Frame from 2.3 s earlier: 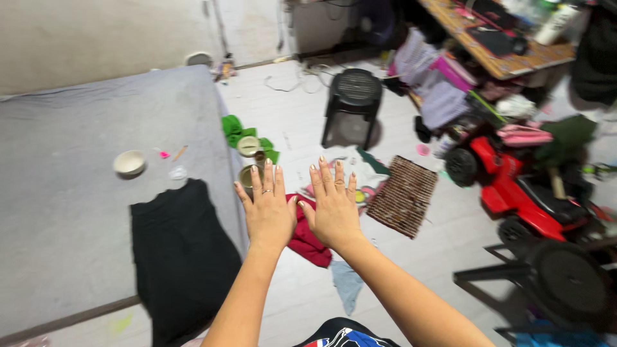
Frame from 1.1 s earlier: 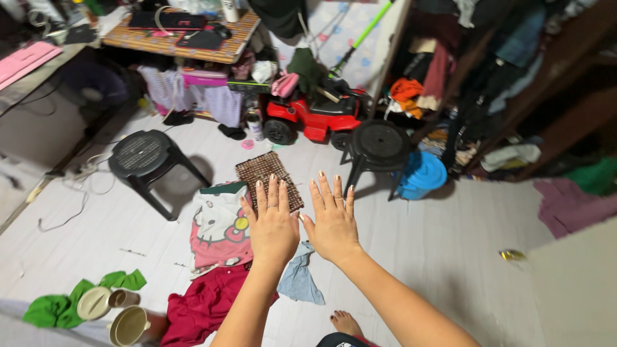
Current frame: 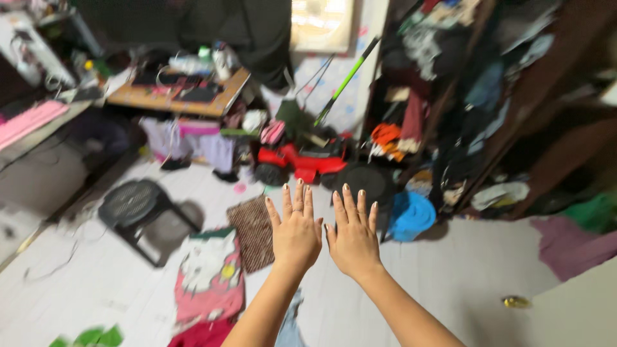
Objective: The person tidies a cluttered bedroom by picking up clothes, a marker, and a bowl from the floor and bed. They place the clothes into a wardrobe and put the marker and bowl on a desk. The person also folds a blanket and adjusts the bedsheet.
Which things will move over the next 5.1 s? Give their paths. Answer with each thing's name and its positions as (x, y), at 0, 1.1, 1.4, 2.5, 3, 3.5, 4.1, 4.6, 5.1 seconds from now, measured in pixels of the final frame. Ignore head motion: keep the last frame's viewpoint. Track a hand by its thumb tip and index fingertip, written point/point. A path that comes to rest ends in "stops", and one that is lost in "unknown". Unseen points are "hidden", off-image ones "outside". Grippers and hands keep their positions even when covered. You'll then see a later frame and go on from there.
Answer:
left hand: (319, 219)/(305, 189) (587, 40)/outside (587, 41)/outside (188, 265)/(145, 244) outside outside outside outside outside
right hand: (328, 227)/(338, 195) (592, 59)/outside (593, 60)/outside (195, 266)/(182, 222) outside outside outside outside outside

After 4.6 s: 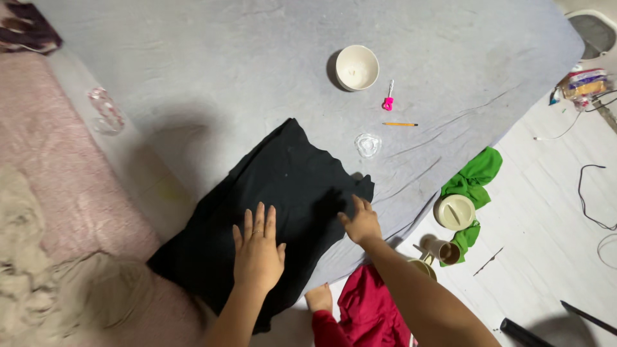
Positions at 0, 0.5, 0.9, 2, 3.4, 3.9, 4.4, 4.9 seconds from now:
black pillow: (270, 207) (269, 211) (245, 243) outside outside hidden hidden hidden
left hand: (283, 244)/(272, 206) (278, 248)/(267, 221) (219, 278)/(206, 252) outside outside outside outside outside
right hand: (340, 215)/(356, 194) (331, 204)/(346, 198) (308, 242)/(312, 250) outside outside outside outside outside

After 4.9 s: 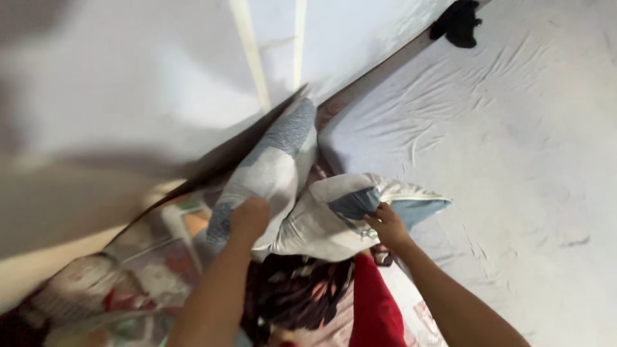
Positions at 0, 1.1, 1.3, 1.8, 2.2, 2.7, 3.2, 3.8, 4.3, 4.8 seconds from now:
white and blue pillow with letter print: (345, 216) outside hidden hidden hidden hidden hidden hidden hidden hidden
white pillow with grey patterned border: (267, 178) (206, 285) (183, 325) hidden hidden hidden hidden hidden hidden hidden
small black garment: (458, 24) (458, 24) (458, 24) (458, 24) (458, 24) (458, 24) (458, 24) (457, 20) outside outside
left hand: (256, 192)/(255, 197) (253, 252)/(245, 233) (320, 210)/(309, 194) (454, 99)/(450, 72) (476, 37)/(472, 16) outside outside (477, 23)/(475, 15) outside outside
right hand: (366, 218)/(369, 217) (351, 263)/(351, 259) (400, 241)/(393, 244) (501, 153)/(490, 156) (514, 85)/(504, 92) (511, 33)/(506, 42) (492, 41)/(490, 44) (447, 53)/(446, 56) outside outside

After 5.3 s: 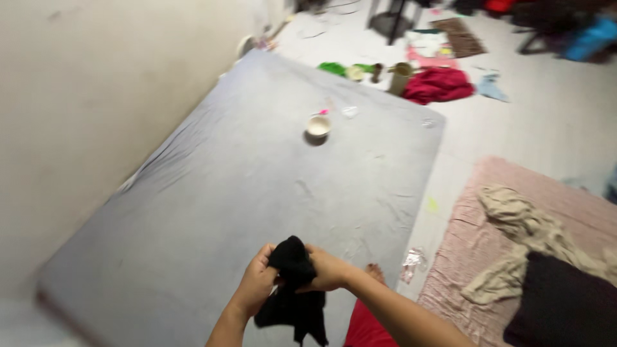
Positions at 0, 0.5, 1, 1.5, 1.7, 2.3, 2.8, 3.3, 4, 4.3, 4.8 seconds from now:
small black garment: (293, 287) (448, 132) (461, 70) (494, 22) (521, 34) outside outside outside outside outside outside
left hand: (283, 259)/(285, 258) (418, 178)/(414, 141) (440, 62)/(440, 64) (499, 23)/(495, 24) (518, 23)/(517, 7) (613, 9)/(614, 8) outside outside outside outside outside
right hand: (298, 291)/(289, 257) (456, 121)/(444, 124) (473, 91)/(467, 99) (475, 48)/(496, 48) (513, 47)/(523, 48) outside outside outside outside outside outside

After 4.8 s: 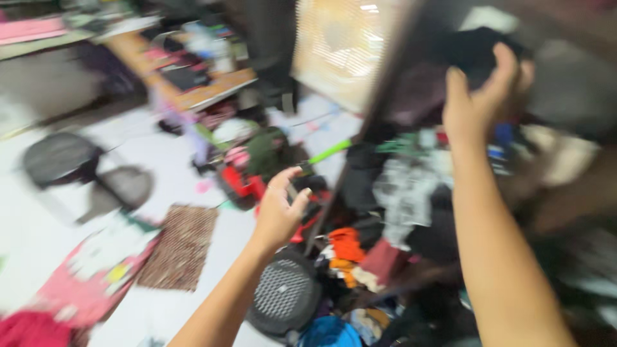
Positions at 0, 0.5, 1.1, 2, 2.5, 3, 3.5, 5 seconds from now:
white marker pen: (151, 328) (151, 328) (151, 328) (151, 328) (151, 328) (153, 335) (130, 327) (83, 246)
black marker cap: hidden hidden (98, 338) (157, 337) (162, 345) (159, 336) (145, 308) (101, 235)
left hand: (306, 193)/(297, 170) outside/(144, 336) outside outside outside (157, 340)/(153, 337) (133, 325)/(123, 327) (64, 241)/(70, 242)
right hand: (454, 82)/(493, 58) (203, 286)/(203, 276) (160, 338)/(162, 329) (173, 345)/(175, 336) outside (173, 346)/(174, 344) (158, 317)/(165, 310) (97, 244)/(97, 240)

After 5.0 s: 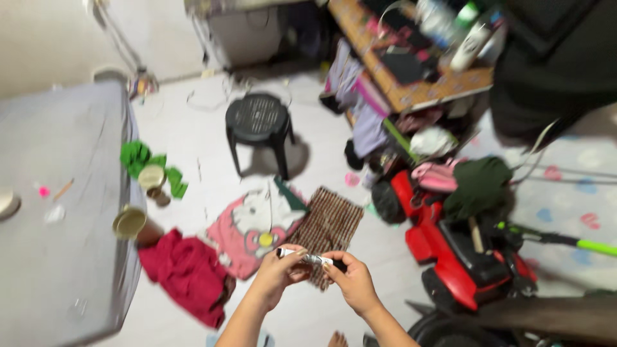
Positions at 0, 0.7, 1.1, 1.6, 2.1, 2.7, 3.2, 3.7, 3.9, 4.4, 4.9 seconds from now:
white marker pen: (307, 257) (347, 166) (322, 79) (334, 25) (327, 2) outside outside outside outside outside outside
black marker cap: (339, 265) (381, 165) (350, 69) (349, 13) outside outside outside outside outside outside outside
left hand: (300, 252)/(301, 252) (350, 164)/(346, 167) (321, 78)/(322, 79) (322, 26)/(325, 30) outside outside outside outside outside outside outside
right hand: (326, 266)/(322, 259) (359, 170)/(361, 165) (355, 89)/(364, 71) (371, 38)/(366, 35) outside/(326, 2) outside outside outside outside outside outside

